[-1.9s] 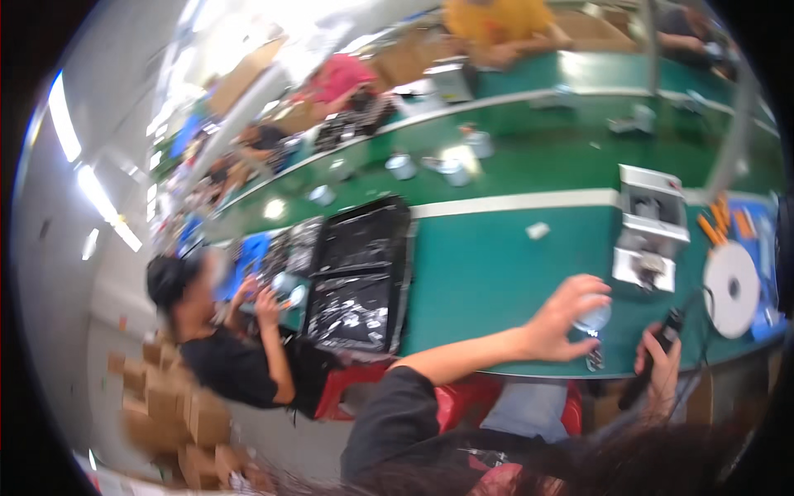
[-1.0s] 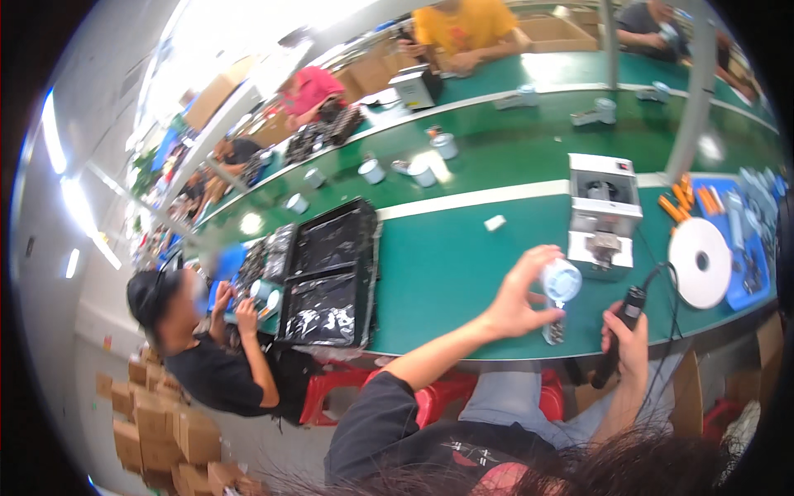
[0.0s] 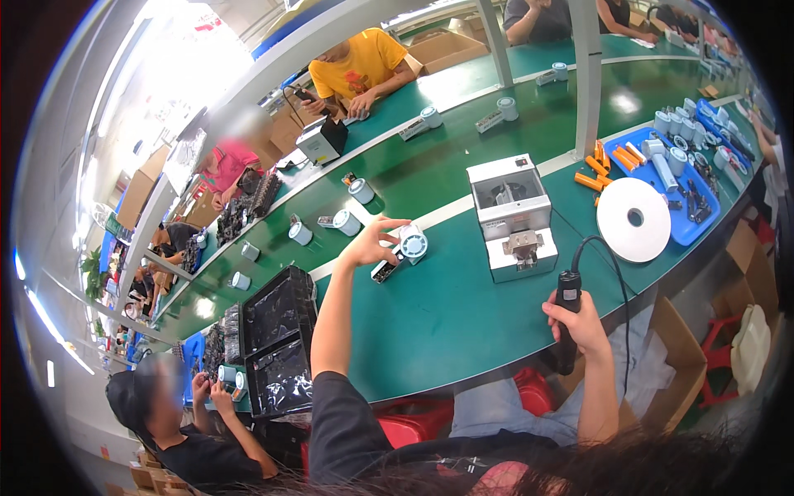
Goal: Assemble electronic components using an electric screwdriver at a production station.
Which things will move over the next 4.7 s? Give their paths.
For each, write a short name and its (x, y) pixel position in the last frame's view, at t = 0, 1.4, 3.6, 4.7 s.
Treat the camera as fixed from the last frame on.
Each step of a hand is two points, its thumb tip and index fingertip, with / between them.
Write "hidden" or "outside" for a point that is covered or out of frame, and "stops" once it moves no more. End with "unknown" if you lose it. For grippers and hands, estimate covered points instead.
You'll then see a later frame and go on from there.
light blue handheld fan body: (341, 222) (341, 222) (341, 222) (396, 228)
left hand: (394, 263)/(410, 223) (397, 260)/(402, 233) (397, 262)/(401, 234) (410, 232)/(364, 179)

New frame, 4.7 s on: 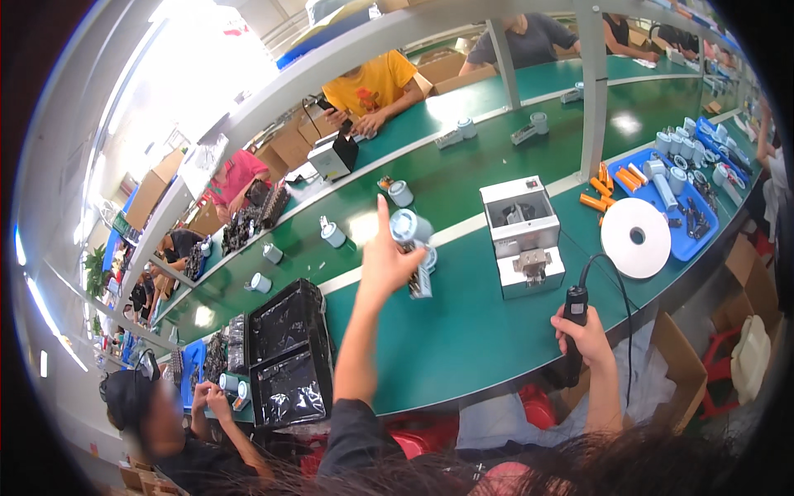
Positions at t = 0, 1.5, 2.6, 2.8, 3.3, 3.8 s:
black electric screwdriver: (574, 335) (500, 246) (490, 253) (489, 255) (546, 206) (524, 299)
light blue handheld fan body: (411, 246) (471, 310) (470, 312) (472, 312) (467, 304) (464, 303)
left hand: (421, 250)/(377, 197) (497, 333)/(483, 276) (497, 336)/(486, 278) (497, 336)/(485, 279) (494, 325)/(475, 277) (492, 323)/(479, 279)
right hand: (554, 320)/(560, 323) (465, 240)/(479, 240) (454, 261)/(463, 251) (451, 266)/(460, 255) (520, 187)/(529, 193) (491, 297)/(506, 284)

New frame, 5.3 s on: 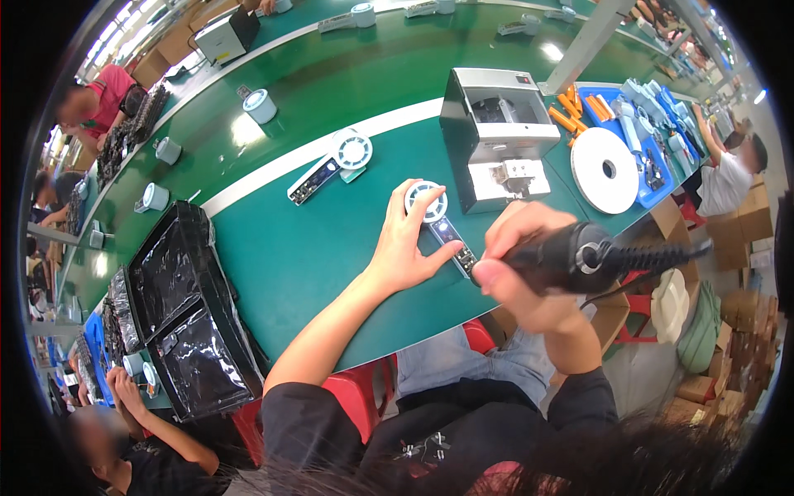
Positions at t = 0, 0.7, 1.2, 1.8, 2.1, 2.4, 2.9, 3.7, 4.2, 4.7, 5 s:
black electric screwdriver: (555, 260) (597, 180) (571, 228) (596, 205) (594, 122) (565, 164) (483, 154) (578, 255) (563, 256) stops
light blue handheld fan body: (440, 227) (443, 227) (443, 228) (441, 229) (442, 231) (440, 228) (434, 228) (454, 231) (409, 38) (422, 44) (422, 44)
light blue handheld fan body: (153, 197) (153, 197) (153, 197) (153, 197) (153, 197) (153, 197) (153, 197) (153, 197) (153, 197) (153, 197) (185, 180)
left hand: (455, 245)/(443, 188) (449, 239)/(440, 188) (449, 239)/(440, 187) (449, 238)/(439, 187) (448, 238)/(439, 188) (452, 240)/(442, 187) (452, 241)/(439, 190) (458, 245)/(446, 232) (356, 75)/(369, 71) (222, 95)/(206, 94) (174, 175)/(161, 183)
right hand: (482, 255)/(501, 243) (556, 150)/(569, 158) (509, 219)/(537, 203) (553, 195)/(564, 189) (562, 83)/(574, 100) (500, 137)/(518, 141) (417, 159)/(438, 149) (560, 233)/(564, 231) (548, 232)/(550, 236) (552, 232)/(555, 233) (539, 229)/(543, 233)

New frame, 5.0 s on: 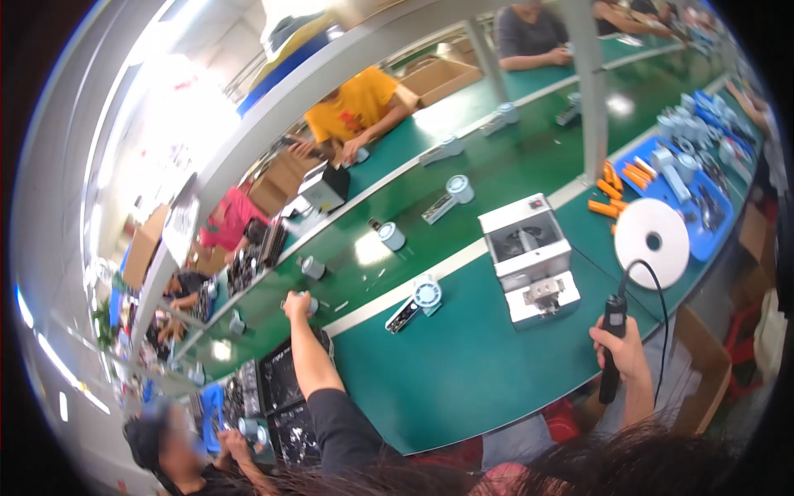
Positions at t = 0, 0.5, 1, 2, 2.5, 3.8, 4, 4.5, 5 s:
black electric screwdriver: (613, 346) (611, 346) (614, 346) (638, 290) (553, 269) (506, 322) (517, 302) (566, 239) (550, 384)
light blue handheld fan body: (306, 305) (318, 273) (506, 371) (511, 362) (512, 363) (511, 377) (509, 364) stops
left hand: (298, 295)/(287, 299) (308, 283)/(294, 279) (485, 361)/(507, 341) (515, 368)/(512, 324) (515, 366)/(514, 324) (517, 368)/(514, 324) (514, 367)/(511, 327) (520, 367)/(512, 321) (522, 368)/(513, 322)
right hand: (588, 328)/(595, 330) (591, 331)/(598, 334) (594, 328)/(602, 331) (618, 262)/(627, 257) (520, 254)/(535, 255) (466, 331)/(479, 323) (471, 317)/(484, 313) (531, 214)/(543, 228) (511, 376)/(527, 366)

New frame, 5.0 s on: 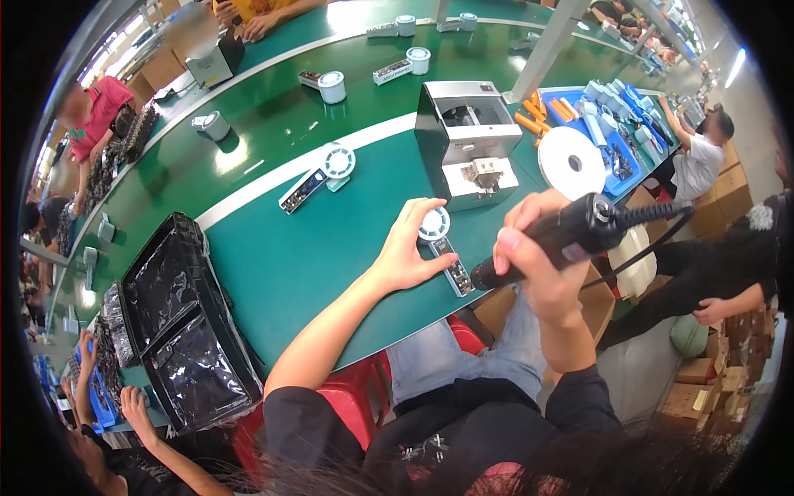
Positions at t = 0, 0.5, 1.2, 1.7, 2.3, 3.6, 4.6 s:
black electric screwdriver: (550, 241) (548, 267) (532, 264) (538, 305) (547, 119) (555, 258) (572, 223)
right hand: (499, 236)/(519, 222) (491, 265)/(511, 247) (480, 257)/(502, 244) (470, 307)/(490, 294) (520, 80)/(526, 96) (513, 239)/(533, 236) (533, 203)/(544, 198)

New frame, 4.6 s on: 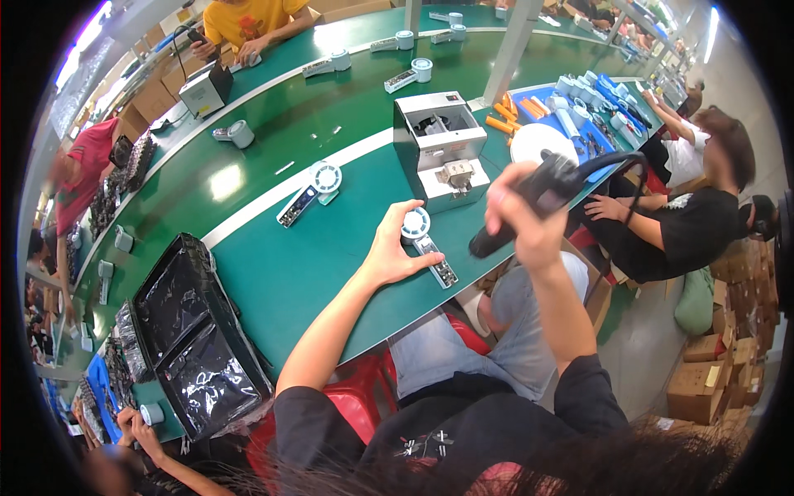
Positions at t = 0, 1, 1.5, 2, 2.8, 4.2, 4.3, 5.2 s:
black electric screwdriver: (528, 203) (478, 177) (457, 186) (459, 188) (461, 194) (489, 217) stops
light blue handheld fan body: (424, 243) (427, 246) (428, 246) (428, 249) (430, 261) (398, 245) (398, 244) (404, 246)
left hand: (439, 255)/(422, 202) (441, 260)/(426, 204) (440, 261)/(428, 204) (440, 261)/(427, 205) (432, 265)/(425, 213) (402, 243)/(374, 218) (399, 248)/(368, 227) (414, 257)/(400, 255)
right hand: (490, 190)/(501, 184) (434, 184)/(450, 164) (409, 196)/(422, 177) (412, 195)/(423, 181) (407, 215)/(415, 193) (488, 191)/(484, 193) (490, 191)/(487, 194) (494, 195)/(490, 193)

